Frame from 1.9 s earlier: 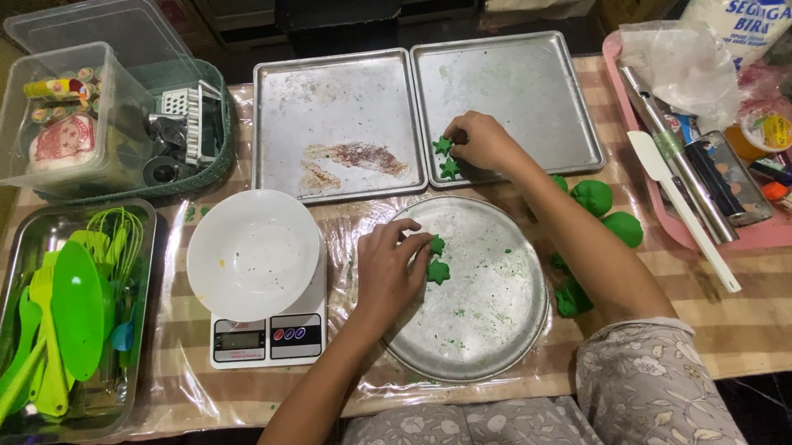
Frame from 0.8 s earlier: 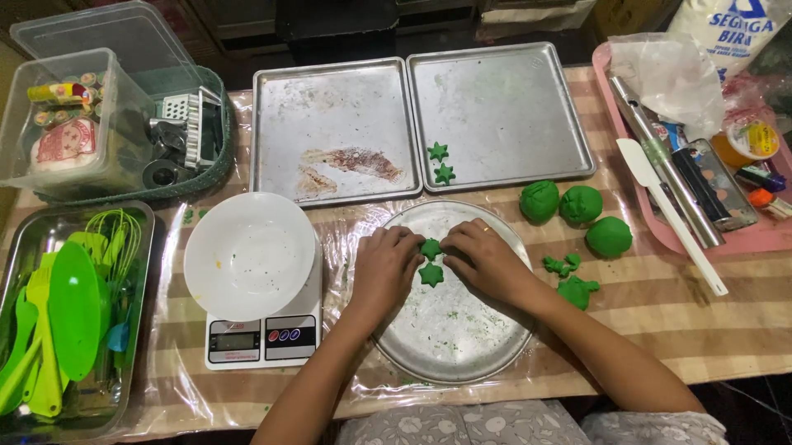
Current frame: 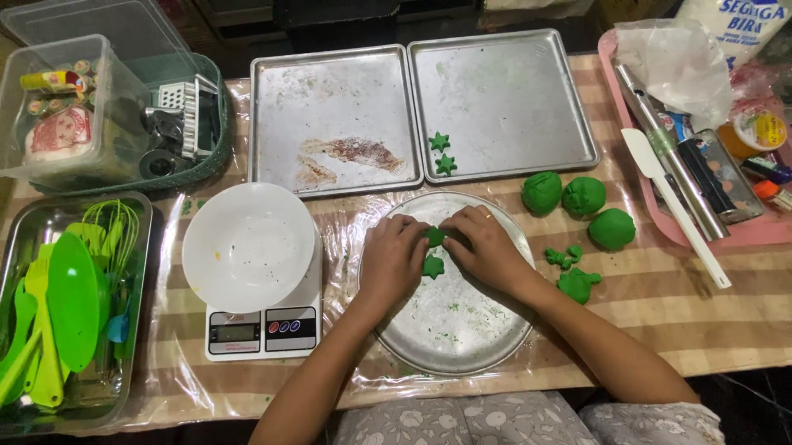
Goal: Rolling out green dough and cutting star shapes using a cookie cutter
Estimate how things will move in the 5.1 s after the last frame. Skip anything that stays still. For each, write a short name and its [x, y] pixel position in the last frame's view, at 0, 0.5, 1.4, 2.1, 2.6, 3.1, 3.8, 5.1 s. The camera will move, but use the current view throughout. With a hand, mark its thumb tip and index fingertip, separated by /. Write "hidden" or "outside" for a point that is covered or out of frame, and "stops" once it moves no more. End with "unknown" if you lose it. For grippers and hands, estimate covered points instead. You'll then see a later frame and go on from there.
green dough star: [434, 235] [433, 234] [440, 233] [439, 239] [445, 241] [443, 243] [444, 241] [452, 233]
left hand: [427, 242]/[428, 232] [431, 246]/[433, 222] [429, 242]/[428, 235] [430, 242]/[431, 238] [433, 248]/[425, 244] [435, 247]/[437, 242] [434, 248]/[436, 239] [447, 251]/[445, 227]
right hand: [446, 242]/[442, 226] [442, 242]/[437, 227] [455, 235]/[449, 225] [450, 243]/[446, 234] [458, 234]/[454, 225] [454, 245]/[450, 238] [455, 251]/[454, 240] [451, 240]/[456, 215]

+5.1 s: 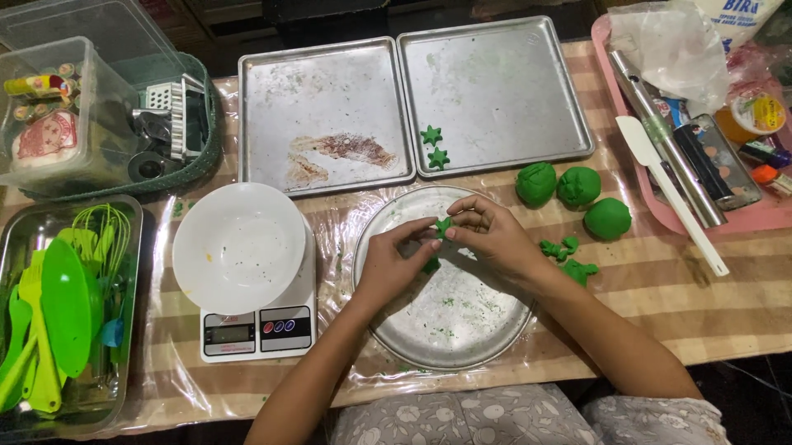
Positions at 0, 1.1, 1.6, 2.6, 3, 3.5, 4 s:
green dough star: [444, 227] [436, 230] [437, 232] [472, 221] [564, 238] [565, 226] [565, 226]
green dough star: [431, 266] [431, 266] [431, 266] [431, 266] [429, 260] [431, 266] [429, 245]
left hand: [440, 245]/[438, 221] [433, 235]/[429, 227] [439, 241]/[431, 231] [429, 253]/[430, 235] [434, 274]/[433, 252] [433, 279]/[434, 261] [432, 248]/[424, 232]
right hand: [444, 235]/[449, 209] [450, 233]/[447, 209] [444, 243]/[444, 214] [481, 236]/[469, 213] [583, 242]/[569, 217] [467, 251]/[455, 240] [441, 253]/[424, 229]

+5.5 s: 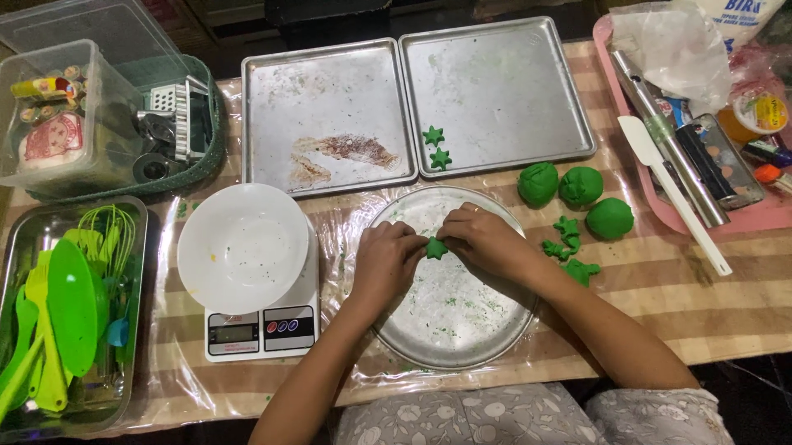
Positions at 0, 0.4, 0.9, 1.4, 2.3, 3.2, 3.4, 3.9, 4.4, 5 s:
green dough star: [434, 248] [435, 249] [431, 230] [430, 229] [431, 236] [432, 225] [436, 223] [437, 109] [428, 112] [427, 112]
right hand: [445, 244]/[444, 243] [443, 243]/[442, 243] [445, 246]/[449, 241] [439, 237]/[443, 232] [442, 241]/[440, 233] [429, 243]/[427, 200] [434, 236]/[432, 198] [439, 114]/[440, 102] [427, 111]/[433, 101] [444, 108]/[437, 98]

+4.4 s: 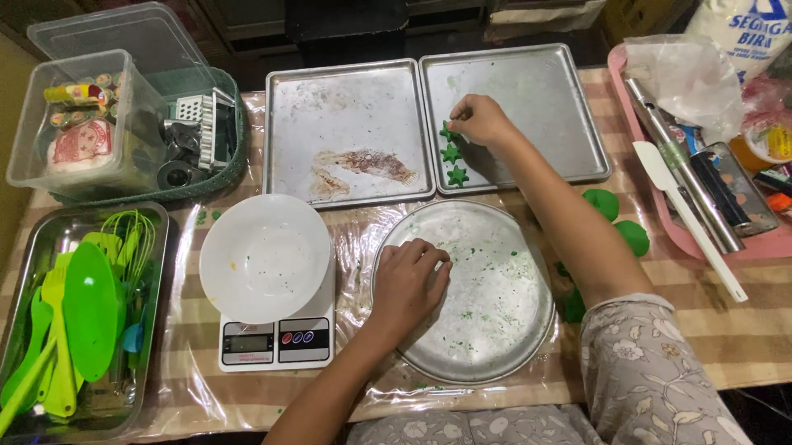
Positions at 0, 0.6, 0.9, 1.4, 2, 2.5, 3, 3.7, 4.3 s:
green dough ball: [569, 204] [569, 204] [569, 204] [569, 204] [569, 204] [569, 204] [569, 204] [557, 204] [653, 264]
left hand: [448, 264]/[446, 262] [446, 265]/[445, 262] [445, 264]/[444, 261] [446, 265]/[445, 262] [446, 266]/[445, 263] [444, 263]/[444, 261] [442, 260]/[442, 255] [444, 261]/[441, 258] [523, 262]/[510, 202]
right hand: [446, 129]/[451, 120] [463, 126]/[456, 117] [460, 134]/[453, 118] [458, 135]/[451, 118] [457, 133]/[445, 118] [475, 135]/[462, 114] [611, 256]/[580, 232] [536, 219]/[542, 188] [603, 179]/[549, 221]

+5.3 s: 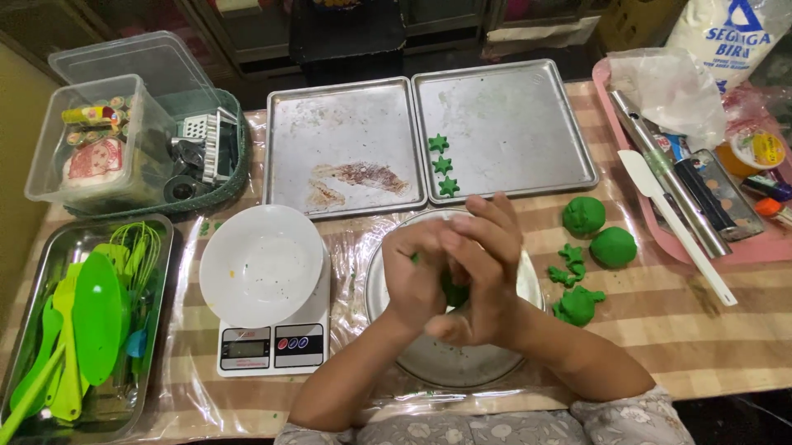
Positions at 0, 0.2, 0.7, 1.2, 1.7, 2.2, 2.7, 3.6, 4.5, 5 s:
green dough ball: [450, 282] [437, 281] [483, 276] [443, 280] [456, 271] [458, 278] [425, 262] [451, 288] [443, 268] [444, 264]
left hand: [439, 236]/[460, 253] [368, 201]/[436, 165] [486, 313]/[498, 207] [497, 286]/[481, 283] [439, 213]/[438, 196] [450, 239]/[518, 189] [436, 223]/[438, 258] [495, 309]/[500, 200] [434, 206]/[450, 190] [398, 211]/[433, 163]
right hand: [434, 345]/[446, 238] [412, 345]/[404, 245] [519, 274]/[465, 272] [504, 330]/[481, 257] [434, 296]/[437, 245] [460, 260]/[449, 240] [448, 332]/[443, 266] [473, 301]/[476, 269] [470, 283]/[464, 268] [417, 257]/[412, 218]

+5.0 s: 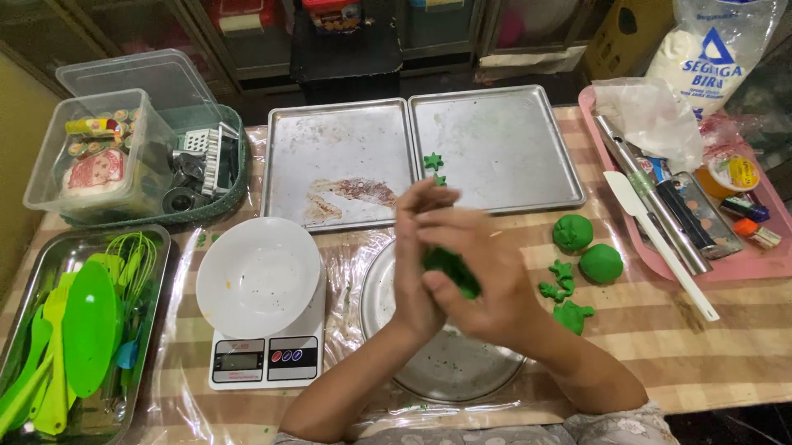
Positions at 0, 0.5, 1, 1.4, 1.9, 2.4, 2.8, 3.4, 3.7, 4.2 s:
green dough ball: [450, 269] [460, 281] [437, 281] [452, 269] [470, 275] [463, 288] [479, 318] [467, 284] [501, 296] [459, 293]
left hand: [404, 223]/[436, 179] [473, 311]/[481, 230] [486, 284]/[455, 270] [443, 234]/[448, 202] [435, 228]/[462, 178] [425, 229]/[468, 188] [521, 326]/[515, 315] [441, 246]/[463, 208] [514, 286]/[543, 269] [493, 276]/[502, 260]
right hand: [421, 267]/[416, 230] [479, 260]/[470, 252] [525, 341]/[504, 287] [469, 300]/[454, 273] [457, 275]/[464, 235] [481, 285]/[443, 265] [589, 338]/[566, 282] [480, 303]/[454, 250] [546, 364]/[526, 256] [518, 246]/[470, 185]

